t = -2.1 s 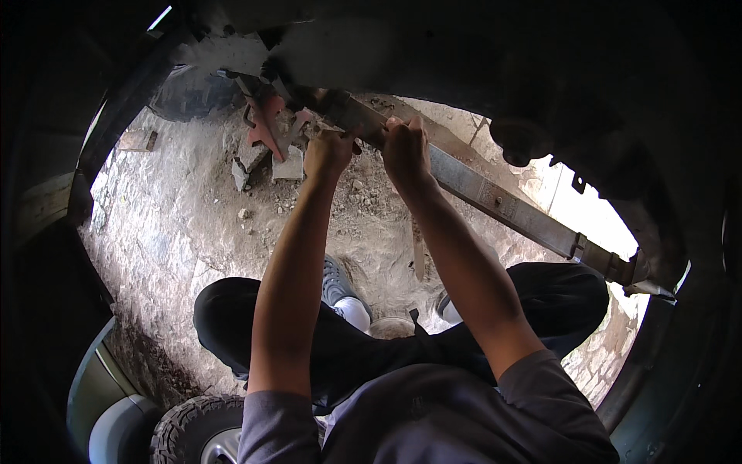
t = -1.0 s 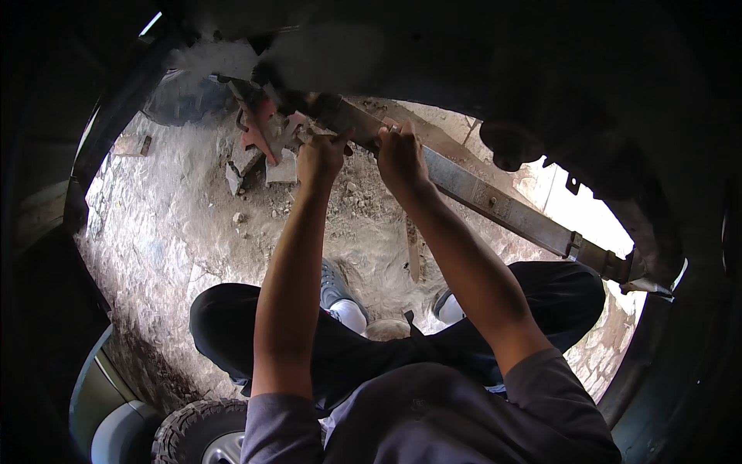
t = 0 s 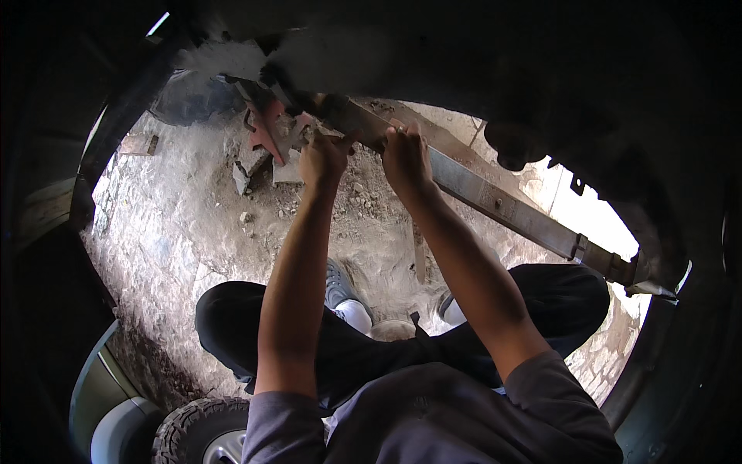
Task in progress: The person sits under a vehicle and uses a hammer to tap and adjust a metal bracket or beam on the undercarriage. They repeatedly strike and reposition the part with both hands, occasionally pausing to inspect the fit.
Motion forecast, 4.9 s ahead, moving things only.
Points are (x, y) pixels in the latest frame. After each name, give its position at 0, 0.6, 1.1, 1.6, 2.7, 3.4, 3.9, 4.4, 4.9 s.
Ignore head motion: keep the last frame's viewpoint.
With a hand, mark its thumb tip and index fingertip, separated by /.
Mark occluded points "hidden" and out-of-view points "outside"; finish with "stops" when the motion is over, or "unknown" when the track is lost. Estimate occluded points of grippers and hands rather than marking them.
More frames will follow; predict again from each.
left hand: (362, 133)/(344, 148) (361, 132)/(346, 151) (364, 133)/(346, 150) (358, 134)/(346, 159) stops

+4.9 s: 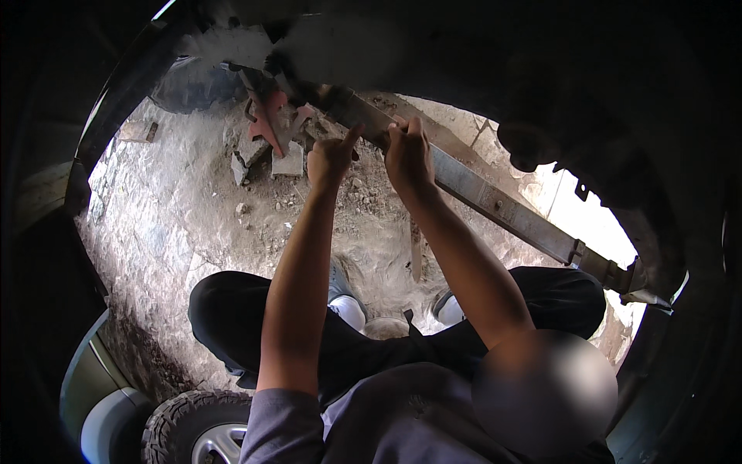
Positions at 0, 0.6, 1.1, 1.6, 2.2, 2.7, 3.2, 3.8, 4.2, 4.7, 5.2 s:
right hand: (391, 127)/(399, 125) (392, 130)/(396, 131) (394, 124)/(395, 125) (387, 133)/(392, 128) (389, 130)/(393, 126) (390, 124)/(390, 123) (398, 120)/(402, 122) (390, 134)/(395, 138) (383, 139)/(386, 143) (394, 146)/(394, 137) (390, 136)/(398, 135)

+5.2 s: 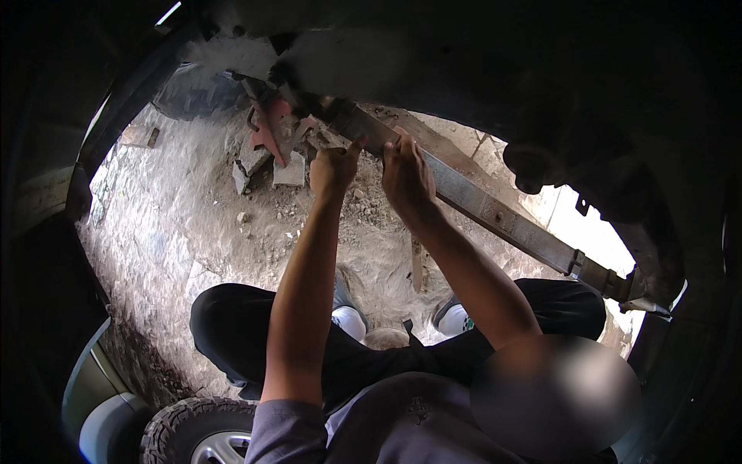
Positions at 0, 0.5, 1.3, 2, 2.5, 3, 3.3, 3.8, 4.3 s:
right hand: (390, 148)/(398, 147) (387, 150)/(394, 152) (389, 153)/(393, 154) (384, 158)/(385, 160) (386, 156)/(389, 158) (389, 157)/(391, 156) (385, 157)/(389, 157) (386, 155)/(393, 156) (392, 147)/(393, 143)

